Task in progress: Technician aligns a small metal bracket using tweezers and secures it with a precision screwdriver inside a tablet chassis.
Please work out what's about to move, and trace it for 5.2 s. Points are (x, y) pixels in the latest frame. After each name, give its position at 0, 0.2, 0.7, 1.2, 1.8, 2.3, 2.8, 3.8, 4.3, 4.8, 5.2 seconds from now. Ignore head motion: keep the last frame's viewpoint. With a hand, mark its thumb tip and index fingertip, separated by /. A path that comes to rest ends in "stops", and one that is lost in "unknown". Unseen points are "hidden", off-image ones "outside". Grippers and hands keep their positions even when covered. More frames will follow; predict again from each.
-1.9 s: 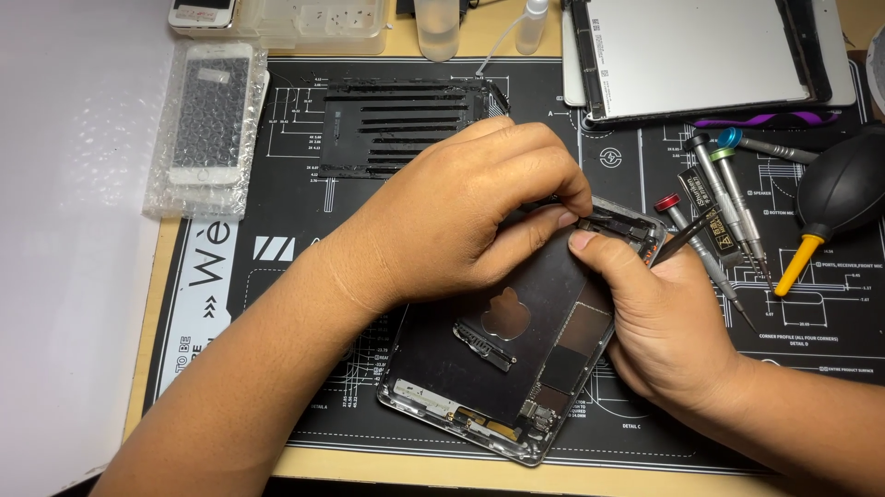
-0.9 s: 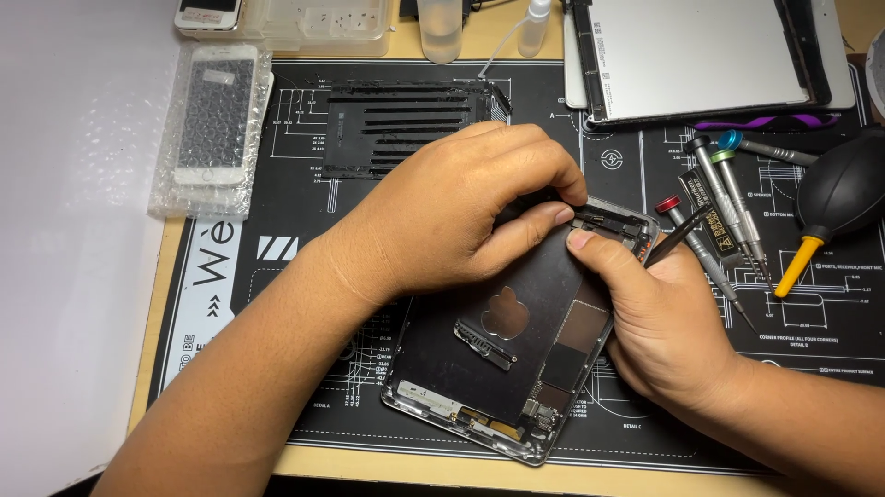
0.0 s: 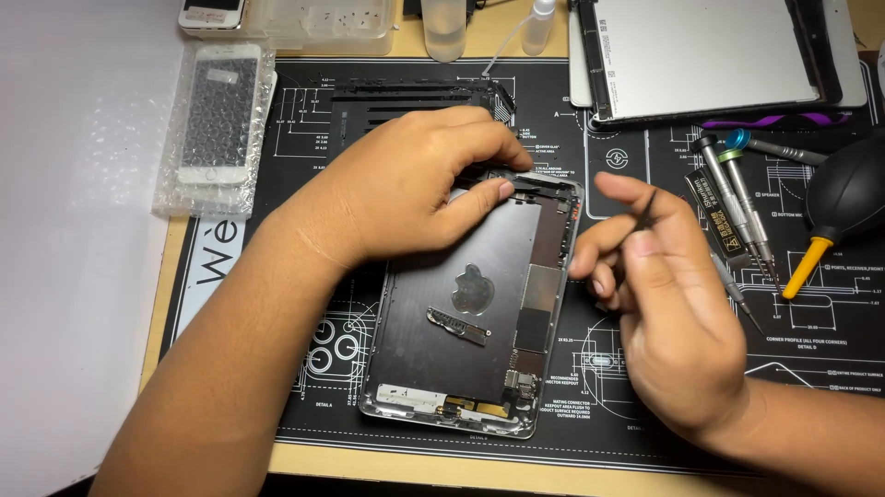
open tablet chassis: (474, 297) (458, 298) (442, 309) stops
black tweezers: (643, 221) (581, 243) (527, 237) (525, 234) stops
narrow black metal bracket strip: (458, 327) (442, 329) (430, 338) stops
left hand: (505, 186)/(520, 170) (486, 190)/(499, 177) (481, 200)/(492, 195) (483, 205)/(498, 195) stops
right hand: (641, 238)/(605, 190) (590, 257)/(574, 227) (555, 237)/(550, 236) (553, 241)/(546, 231) (553, 245)/(540, 236) (552, 245)/(542, 236) (556, 249)/(543, 235) (552, 248)/(542, 236) (558, 242)/(547, 233) stops

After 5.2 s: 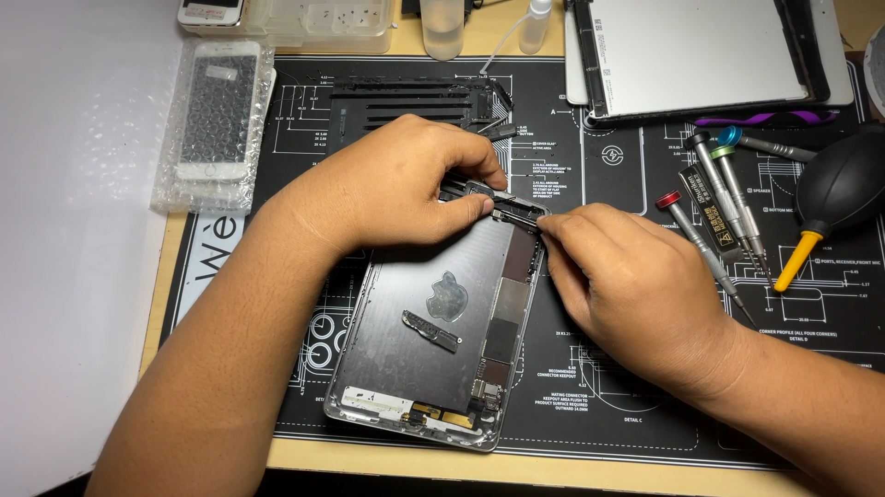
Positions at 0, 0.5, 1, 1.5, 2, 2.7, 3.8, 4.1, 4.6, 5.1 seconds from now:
left hand: (484, 205)/(498, 190) (484, 204)/(497, 190) (485, 208)/(501, 192) (486, 209)/(510, 208) (484, 206)/(505, 214) (484, 210)/(497, 215) (504, 210)/(495, 206) (497, 213)/(491, 211) stops
right hand: (553, 236)/(545, 222) (555, 237)/(547, 223) (552, 236)/(547, 224) (564, 240)/(559, 234) (566, 239)/(567, 238) (568, 240)/(569, 237) (568, 244)/(572, 246) (568, 244)/(572, 246) (569, 241)/(575, 242) (569, 238)/(570, 238)

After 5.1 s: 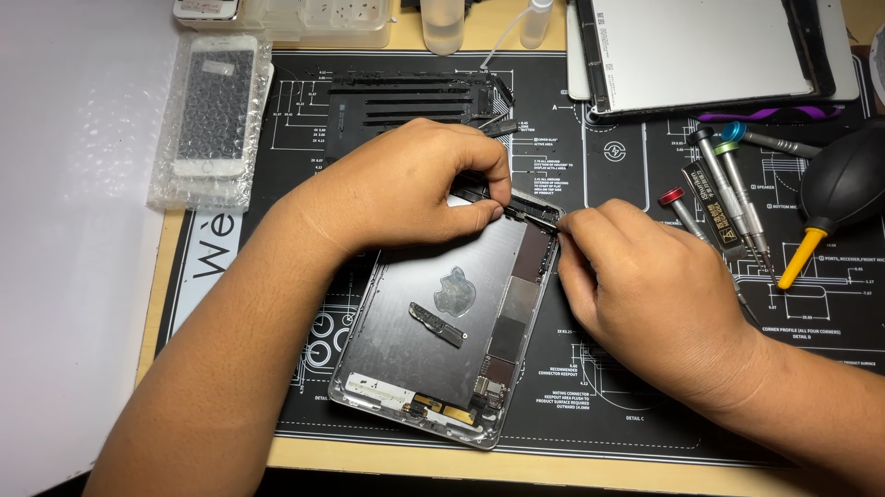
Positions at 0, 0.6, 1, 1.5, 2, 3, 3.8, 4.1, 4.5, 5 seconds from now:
open tablet chassis: (455, 300) (453, 299) (451, 298) (434, 305) (413, 331) (421, 333) (511, 230) (524, 254) (513, 226) (534, 255)
black tweezers: (543, 224) (543, 224) (541, 225) (533, 235) (524, 293) (529, 312) (635, 253) (679, 228) (631, 215) (680, 138)
narrow black metal bracket strip: (437, 324) (437, 324) (437, 324) (413, 334) (388, 357) (397, 361) (495, 282) (468, 346) (464, 344) (472, 359)
left hand: (492, 209)/(497, 204) (489, 209)/(517, 180) (504, 210)/(514, 187) (487, 215)/(511, 201) (491, 243)/(517, 227) (502, 242)/(526, 228) (511, 100)/(522, 56) (541, 128)/(555, 88) (517, 108)/(524, 70) (558, 133)/(579, 88)
right hand: (571, 236)/(572, 235) (570, 237)/(574, 233) (572, 247)/(581, 253) (567, 250)/(556, 232) (552, 267)/(526, 256) (557, 266)/(527, 256) (637, 250)/(645, 200) (631, 225)/(605, 206) (578, 207)/(570, 185) (613, 164)/(592, 144)

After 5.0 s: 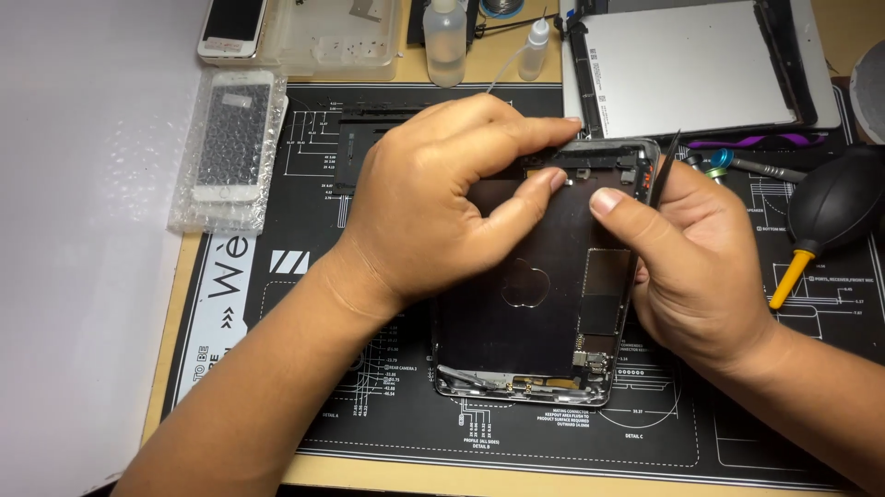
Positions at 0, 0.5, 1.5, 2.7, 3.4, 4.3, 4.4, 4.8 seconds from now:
open tablet chassis: (531, 279) (534, 284) (544, 279) (572, 286) (579, 302) (581, 307) (581, 307) (575, 304)
black tweezers: (664, 171) (679, 164) (694, 169) (745, 173) (738, 194) (742, 198) (744, 198) (733, 194)
narrow black metal bracket strip: (473, 378) (473, 380) hidden (446, 271) hidden hidden hidden hidden
left hand: (550, 168)/(568, 129) (567, 174)/(585, 134) (474, 374)/(482, 371) (447, 255)/(446, 259) (616, 185)/(625, 165) (625, 198)/(635, 167) (630, 195)/(635, 165) (613, 190)/(625, 163)
right hand: (603, 195)/(584, 175) (596, 184)/(584, 170) (603, 184)/(593, 189) (642, 185)/(642, 197) (636, 210)/(624, 187) (639, 217)/(620, 197) (641, 216)/(624, 197) (637, 202)/(618, 187)

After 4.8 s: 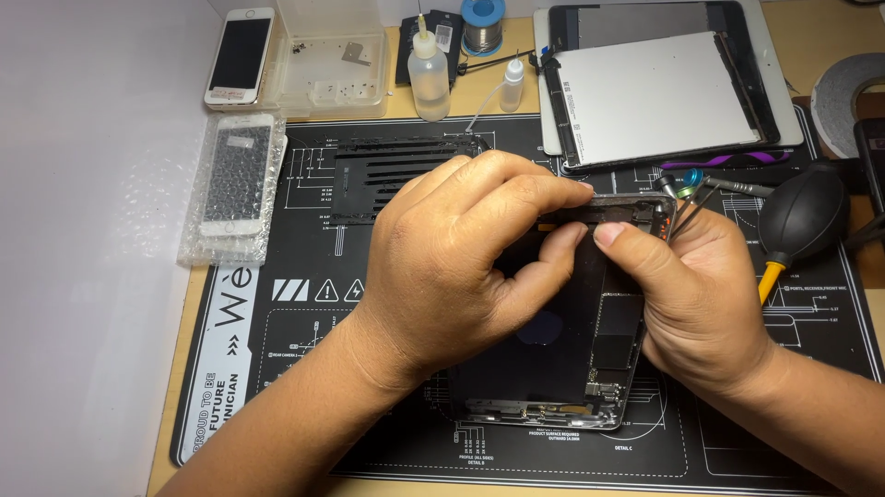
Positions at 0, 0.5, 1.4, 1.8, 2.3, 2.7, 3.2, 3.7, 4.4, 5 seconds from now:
left hand: (569, 219)/(576, 196) (569, 216)/(572, 198) (574, 225)/(577, 202) (573, 228)/(577, 203) (587, 223)/(585, 205) (586, 220)/(585, 206) (576, 215)/(579, 200) (560, 209)/(572, 197) stops
right hand: (604, 225)/(586, 211) (604, 231)/(591, 209) (603, 232)/(591, 213) (605, 232)/(594, 221) (609, 235)/(602, 237) (604, 235)/(590, 229) (621, 238)/(602, 227) (618, 234)/(598, 226) (600, 241)/(590, 215) (597, 226)/(583, 218)

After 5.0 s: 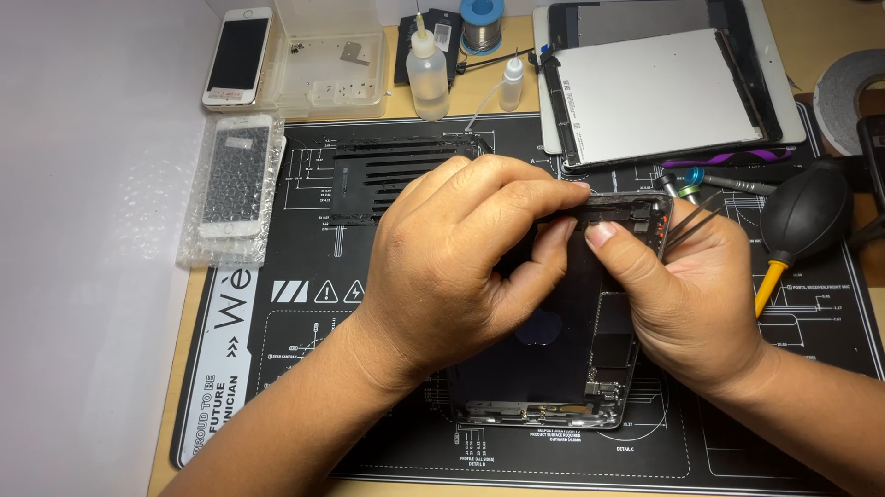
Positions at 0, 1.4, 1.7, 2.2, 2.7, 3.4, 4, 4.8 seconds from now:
black tweezers: (686, 225) (687, 232) (680, 230) (682, 222) (698, 204) (702, 201) (702, 213) (663, 242)
left hand: (564, 212)/(575, 193) (556, 201)/(562, 185) (553, 199)/(559, 186) (557, 202)/(562, 185) (553, 204)/(563, 189) (555, 201)/(565, 188) (551, 192)/(556, 184) (554, 221)/(540, 152)
right hand: (597, 225)/(584, 218) (626, 218)/(643, 275) (621, 223)/(607, 197) (629, 220)/(621, 219) (630, 222)/(631, 230) (632, 226)/(638, 235) (631, 222)/(615, 211) (607, 229)/(581, 188)

